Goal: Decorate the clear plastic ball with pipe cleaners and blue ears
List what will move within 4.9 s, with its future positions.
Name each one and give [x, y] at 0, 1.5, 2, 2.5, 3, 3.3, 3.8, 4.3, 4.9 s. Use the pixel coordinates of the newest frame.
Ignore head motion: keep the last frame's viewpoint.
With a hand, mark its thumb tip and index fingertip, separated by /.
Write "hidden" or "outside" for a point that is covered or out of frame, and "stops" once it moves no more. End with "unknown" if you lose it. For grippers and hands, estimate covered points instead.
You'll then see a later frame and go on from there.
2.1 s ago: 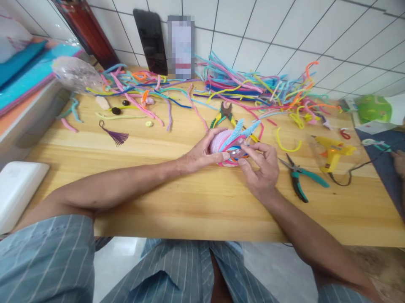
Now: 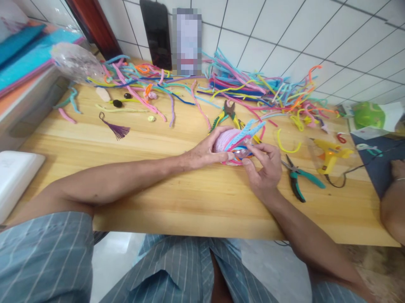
left hand: [236, 158]/[236, 131] [231, 152]/[234, 130] [232, 146]/[236, 130] [231, 144]/[236, 133] [229, 146]/[236, 134] [229, 147]/[235, 132] [236, 156]/[232, 135] stops
right hand: [244, 158]/[245, 145] [246, 155]/[249, 142] [247, 154]/[249, 143] [244, 155]/[249, 144] [245, 155]/[250, 143] [246, 154]/[252, 142] [252, 153]/[257, 142] [253, 146]/[252, 146] [249, 148]/[249, 150]

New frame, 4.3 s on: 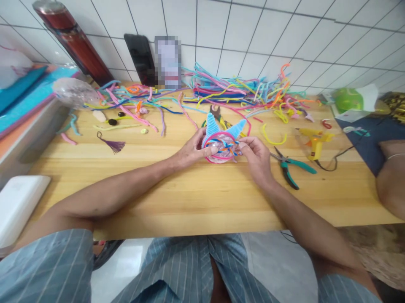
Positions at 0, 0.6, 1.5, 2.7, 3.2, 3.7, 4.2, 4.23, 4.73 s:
left hand: [218, 149]/[216, 134] [219, 150]/[214, 133] [218, 149]/[224, 139] [228, 158]/[223, 135] [228, 162]/[221, 130] [228, 165]/[223, 132] [232, 169]/[221, 133] [232, 168]/[221, 133] [232, 165]/[221, 132]
right hand: [237, 141]/[238, 142] [232, 143]/[234, 146] [234, 147]/[238, 145] [227, 154]/[230, 149] [229, 154]/[233, 148] [231, 156]/[232, 148] [236, 161]/[235, 150] [236, 161]/[235, 149] [228, 164]/[235, 149]

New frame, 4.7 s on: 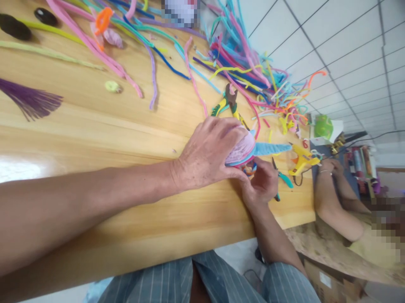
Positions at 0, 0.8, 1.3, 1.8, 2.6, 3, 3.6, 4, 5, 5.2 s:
yellow hot glue gun: [303, 159] [303, 159] [303, 159] [305, 155] [302, 181] [293, 178] stops
left hand: [244, 179]/[246, 136] [236, 169]/[248, 130] [233, 166]/[248, 132] [231, 166]/[248, 133] stops
right hand: [236, 174]/[253, 161] [235, 169]/[249, 158] [291, 171]/[294, 170] [296, 151]/[299, 157] [289, 191]/[283, 181] [282, 187]/[278, 180] [284, 189]/[279, 181] [281, 189]/[279, 184] [284, 192]/[279, 186] [280, 188]/[276, 185]

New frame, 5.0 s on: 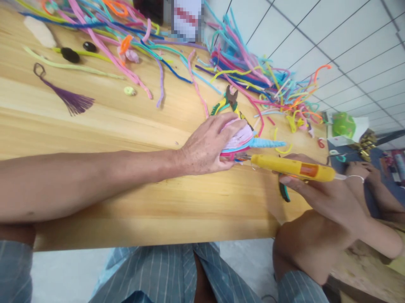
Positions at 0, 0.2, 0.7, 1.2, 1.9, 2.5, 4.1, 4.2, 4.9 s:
yellow hot glue gun: [292, 167] [292, 167] [293, 167] [293, 166] [296, 166] [293, 166] [328, 172] stops
right hand: [280, 178]/[279, 176] [277, 176]/[276, 175] [279, 175]/[278, 172] [280, 173]/[279, 173] [280, 174]/[283, 176] [277, 173]/[278, 174] [316, 165]/[322, 168] [313, 167]/[331, 169] [243, 157]/[246, 151]

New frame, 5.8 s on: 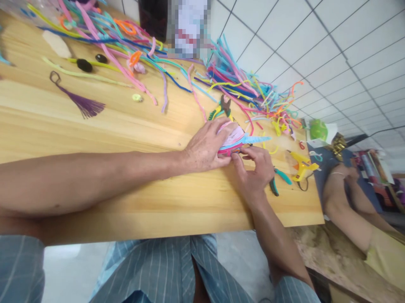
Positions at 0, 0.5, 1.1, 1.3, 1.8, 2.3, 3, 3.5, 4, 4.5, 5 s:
left hand: [227, 155]/[237, 125] [229, 156]/[237, 126] [226, 156]/[238, 127] [231, 153]/[237, 128] [229, 148]/[234, 127] [230, 147]/[233, 125] [231, 144]/[231, 123] [232, 146]/[232, 124] [233, 144]/[230, 122] stops
right hand: [234, 153]/[238, 150] [234, 152]/[239, 152] [233, 152]/[238, 151] [234, 152]/[237, 152] [231, 153]/[235, 149] [230, 154]/[235, 146] [231, 152]/[236, 143] [232, 152]/[236, 142] stops

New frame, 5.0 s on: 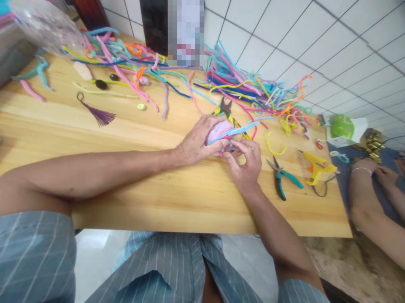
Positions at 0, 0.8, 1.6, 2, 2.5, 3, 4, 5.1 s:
left hand: [226, 144]/[227, 121] [223, 126]/[221, 119] [224, 133]/[221, 125] [225, 136]/[221, 126] [225, 134]/[222, 119] [223, 133]/[220, 124] stops
right hand: [226, 152]/[229, 141] [237, 154]/[248, 141] [209, 164]/[234, 137] [208, 165]/[235, 139] [210, 158]/[234, 136] [208, 159]/[233, 134] [207, 160]/[230, 134] [207, 158]/[239, 130]

